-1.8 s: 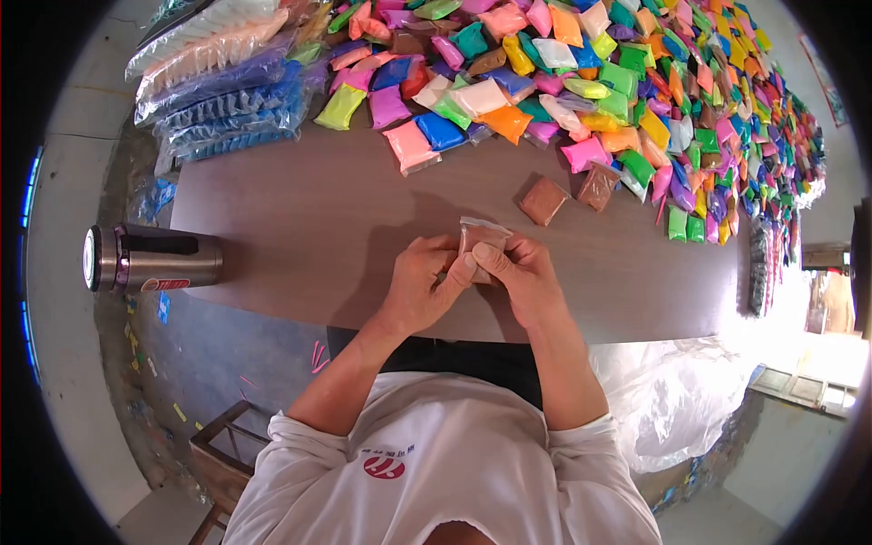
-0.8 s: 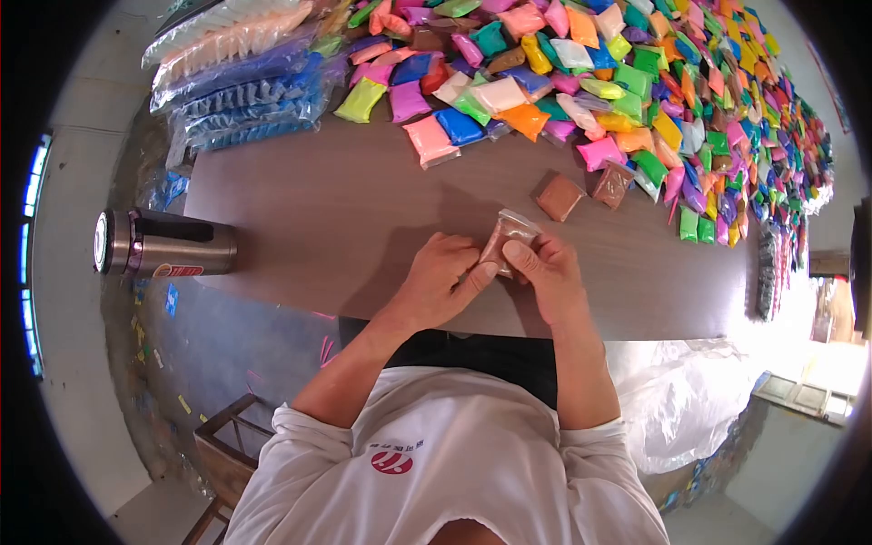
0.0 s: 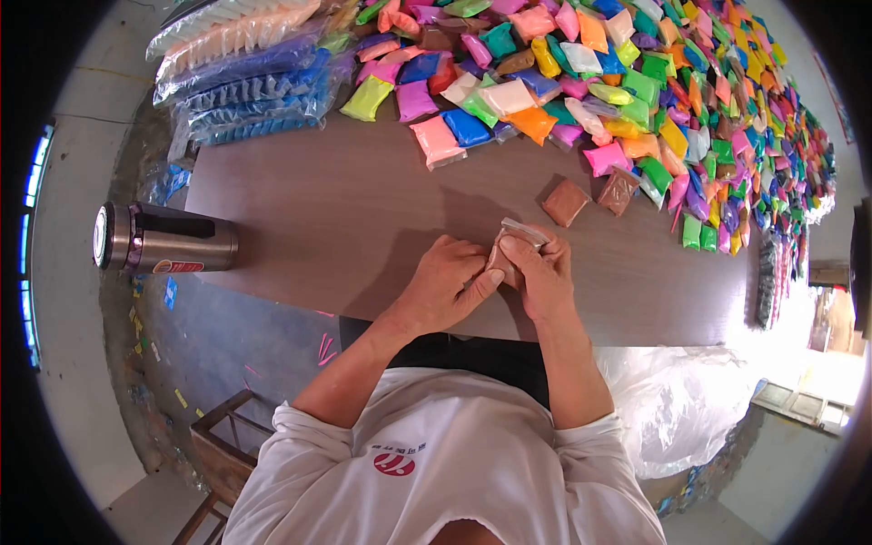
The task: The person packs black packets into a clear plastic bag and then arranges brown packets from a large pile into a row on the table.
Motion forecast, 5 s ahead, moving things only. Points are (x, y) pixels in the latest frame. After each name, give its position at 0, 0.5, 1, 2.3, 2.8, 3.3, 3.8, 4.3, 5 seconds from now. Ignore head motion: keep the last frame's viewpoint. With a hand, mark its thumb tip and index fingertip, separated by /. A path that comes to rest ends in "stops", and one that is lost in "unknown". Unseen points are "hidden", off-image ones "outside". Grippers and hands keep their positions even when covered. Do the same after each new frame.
brown clay packet: (515, 245) (511, 245) (522, 245) (361, 197) stops
brown clay packet: (564, 202) (564, 202) (564, 202) (564, 202) (555, 209) (517, 260) (511, 250) (471, 203) (400, 200)
right hand: (507, 240)/(498, 239) (504, 255)/(494, 247) (515, 253)/(518, 238) (580, 191)/(590, 182) (549, 224)/(575, 197) (516, 275)/(510, 250) (511, 254)/(500, 250) (477, 199)/(476, 204) (406, 206)/(433, 202)

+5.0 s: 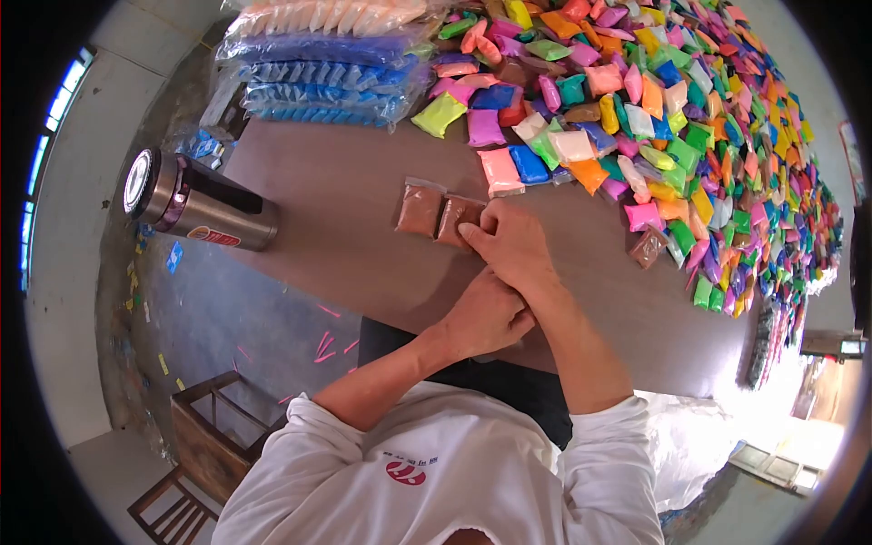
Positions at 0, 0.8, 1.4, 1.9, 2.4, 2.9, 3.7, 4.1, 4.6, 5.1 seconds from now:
brown clay packet: (649, 248) (648, 244) (560, 285) (564, 248) (502, 236) stops
brown clay packet: hidden hidden hidden hidden hidden hidden hidden (548, 78) (562, 291) (557, 295)
left hand: (531, 312)/(539, 296) (538, 305)/(530, 308) (544, 304)/(529, 299) (537, 314)/(526, 308) (533, 314)/(538, 304) (532, 317)/(542, 303) (537, 313)/(529, 312) (541, 311)/(525, 314) (544, 321)/(530, 310) (548, 332)/(531, 316)
right hand: (466, 228)/(490, 230) (647, 247)/(659, 251) (563, 288)/(556, 278) (561, 250)/(558, 245) (506, 237)/(522, 221) (503, 241)/(510, 235) (551, 89)/(564, 71) (559, 86)/(560, 92) (575, 289)/(559, 279) (552, 297)/(547, 283)

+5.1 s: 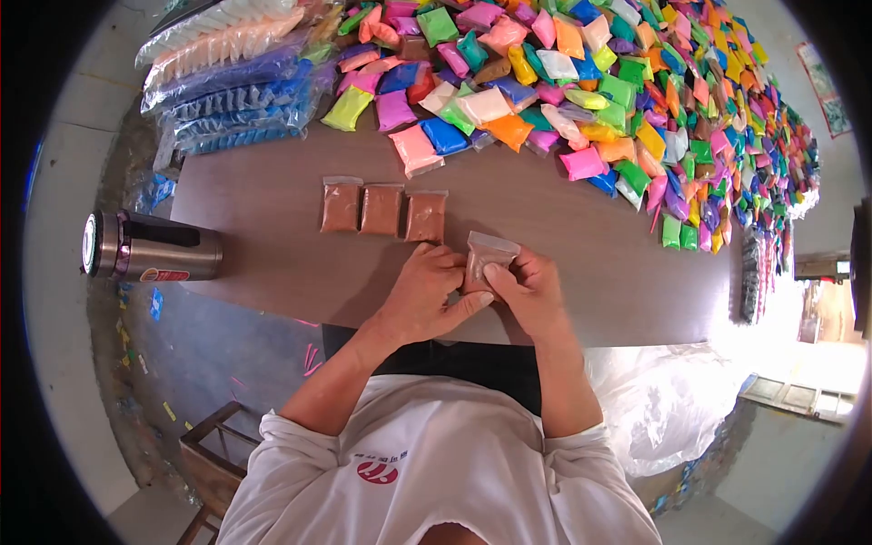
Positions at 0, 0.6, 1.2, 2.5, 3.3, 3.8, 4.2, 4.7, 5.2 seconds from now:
brown clay packet: (489, 263) (491, 256) (480, 219) (471, 223) stops
brown clay packet: (414, 49) (414, 49) (414, 49) (407, 51) (496, 230) (485, 268) (487, 266) (489, 269) (497, 272)
left hand: (488, 303)/(469, 290) (481, 290)/(470, 283) (475, 295)/(463, 291) (476, 289)/(457, 293) (475, 278)/(465, 283) (480, 296)/(472, 286) (480, 294)/(464, 285) (481, 288)/(464, 287) (480, 286)/(462, 292)
right hand: (485, 266)/(479, 252) (496, 268)/(486, 260) (479, 226)/(490, 217) (398, 54)/(418, 42) (509, 245)/(501, 229) (489, 278)/(481, 267) (485, 276)/(474, 269) (499, 258)/(485, 256) (499, 276)/(486, 261)

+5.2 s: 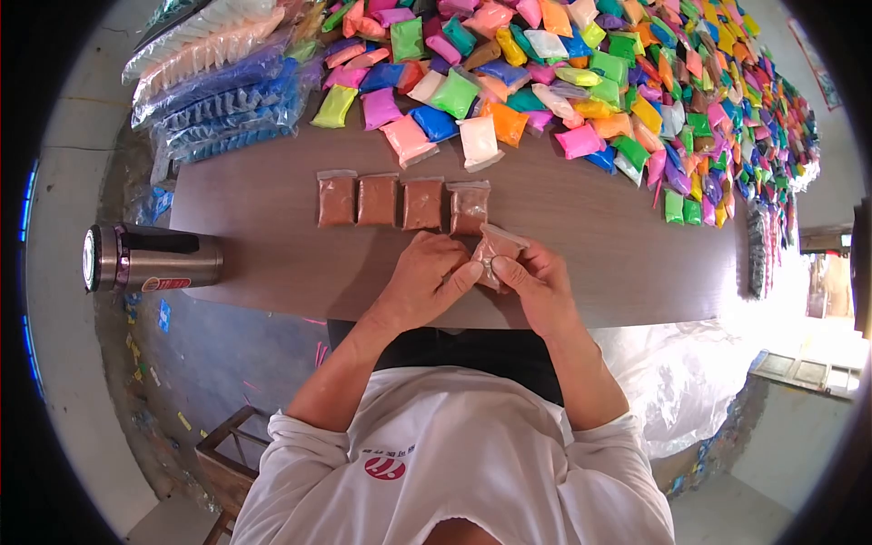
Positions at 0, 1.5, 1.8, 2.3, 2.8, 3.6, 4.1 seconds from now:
brown clay packet: (497, 255) (489, 256) (492, 265) (518, 248) (515, 215) (508, 217) (508, 217)
left hand: (481, 270)/(463, 278) (476, 285)/(469, 279) (478, 288)/(474, 279) (476, 282)/(464, 284) (476, 285)/(465, 286) (477, 279)/(470, 281) (485, 268)/(471, 280)
right hand: (499, 259)/(486, 245) (483, 254)/(470, 244) (500, 260)/(485, 247) (519, 256)/(524, 236) (518, 216)/(534, 213) (643, 182)/(642, 183) (714, 113)/(716, 116)

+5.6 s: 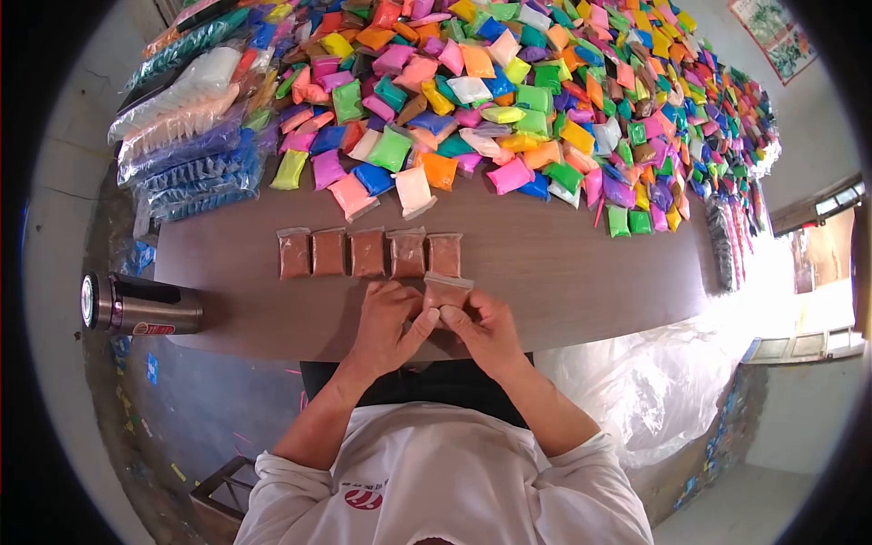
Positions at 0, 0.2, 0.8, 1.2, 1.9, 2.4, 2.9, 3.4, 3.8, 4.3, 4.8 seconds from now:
brown clay packet: (446, 294) (496, 268) (481, 257) stops
brown clay packet: hidden hidden hidden hidden (610, 88) (616, 141) (451, 312) (534, 272) (518, 263) stops
right hand: (443, 313)/(443, 302) (496, 273)/(512, 252) (482, 260)/(490, 258) (538, 228)/(535, 231) (615, 85)/(613, 77) (631, 136)/(621, 125) (450, 307)/(440, 295) (539, 275)/(545, 267) (531, 255)/(542, 246) (532, 253)/(535, 252) (653, 125)/(654, 120)

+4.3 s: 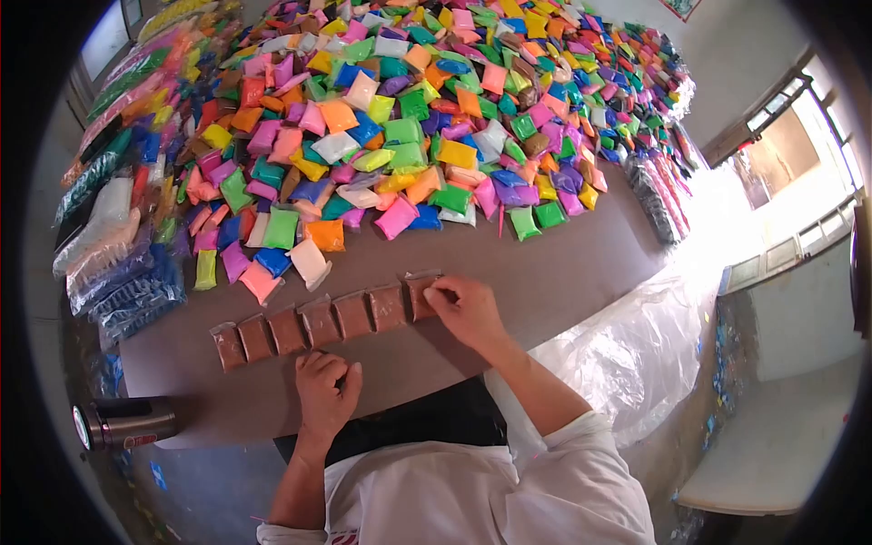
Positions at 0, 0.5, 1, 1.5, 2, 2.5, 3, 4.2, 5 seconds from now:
brown clay packet: hidden hidden (513, 73) (434, 255) (356, 381) (355, 369) (363, 361) (463, 289) hidden
right hand: (432, 289)/(436, 286) (536, 112)/(537, 107) (506, 74)/(518, 65) (425, 274)/(420, 250) (356, 382)/(332, 346) (351, 370)/(333, 333) (366, 375)/(363, 371) (464, 286)/(478, 266) (388, 315)/(383, 281)

